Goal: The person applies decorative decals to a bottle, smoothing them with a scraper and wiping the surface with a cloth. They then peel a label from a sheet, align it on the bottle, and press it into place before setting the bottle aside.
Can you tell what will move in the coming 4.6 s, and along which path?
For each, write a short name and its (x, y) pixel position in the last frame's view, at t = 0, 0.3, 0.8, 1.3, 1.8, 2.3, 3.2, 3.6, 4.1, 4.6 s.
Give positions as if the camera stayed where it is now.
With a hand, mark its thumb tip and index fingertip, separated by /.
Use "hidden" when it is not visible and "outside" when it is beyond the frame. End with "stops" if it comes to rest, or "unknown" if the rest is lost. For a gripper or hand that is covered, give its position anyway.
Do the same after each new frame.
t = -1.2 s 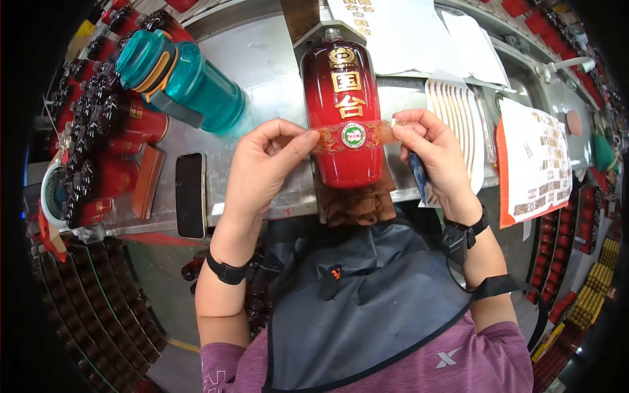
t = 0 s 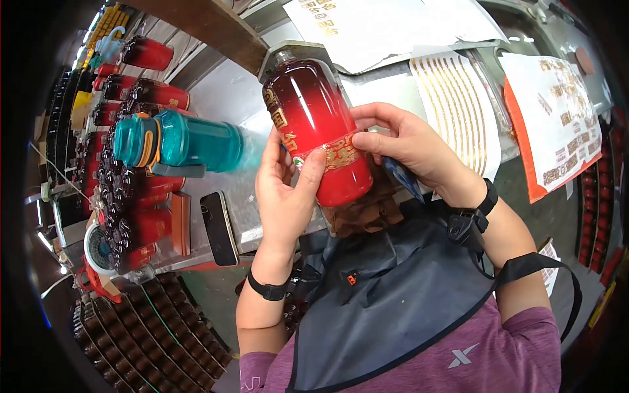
red and black bottle with gold lettering: (316, 130) (318, 129) (318, 129) (317, 132) (315, 133) (306, 136) (303, 140) (294, 142) (291, 141) (289, 138)
gold decal strip with round green emblem: (326, 155) (330, 155) (328, 163) (329, 155) (331, 157) (315, 163) (313, 165) (308, 162) (310, 160) (314, 158)
blue plastic scraper: (402, 177) (401, 177) (370, 142) (388, 125) (375, 137) (365, 149) (364, 123) (402, 78) (418, 132) (411, 143)
left hand: (319, 150)/(286, 117) (319, 151)/(288, 117) (308, 148)/(302, 122) (313, 154)/(298, 123) (313, 156)/(294, 121) (336, 197)/(268, 134) (350, 203)/(260, 135) (338, 201)/(247, 138) (340, 205)/(258, 144) (306, 161)/(256, 129)
right hand: (355, 139)/(347, 121) (356, 141)/(346, 121) (367, 146)/(356, 119) (388, 122)/(390, 111) (377, 134)/(375, 118) (366, 150)/(360, 131) (365, 138)/(355, 113) (394, 80)/(393, 65) (417, 129)/(413, 109) (409, 138)/(406, 120)

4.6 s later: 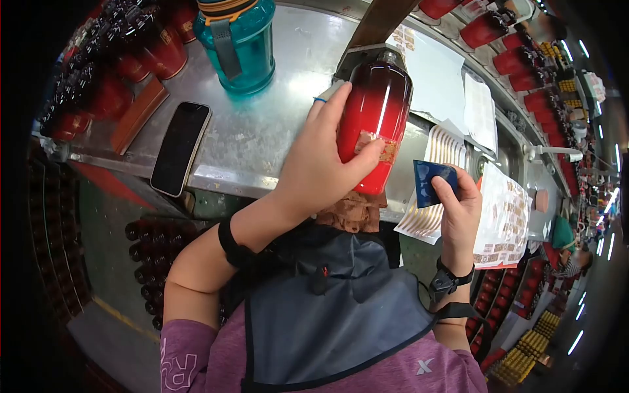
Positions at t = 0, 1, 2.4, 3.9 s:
red and black bottle with gold lettering: (375, 120) (367, 124) (357, 118) (348, 105)
gold decal strip with round green emblem: (381, 148) (370, 143) (374, 137) (366, 127)
blue plastic scraper: (432, 183) (434, 182) (410, 153) (373, 163)
left hand: (375, 146)/(345, 89) (332, 124)/(336, 109) (356, 181)/(331, 97) (343, 172)/(322, 85)
right hand: (435, 179)/(438, 167) (438, 181)/(439, 166) (410, 148)/(420, 122) (377, 192)/(353, 168)

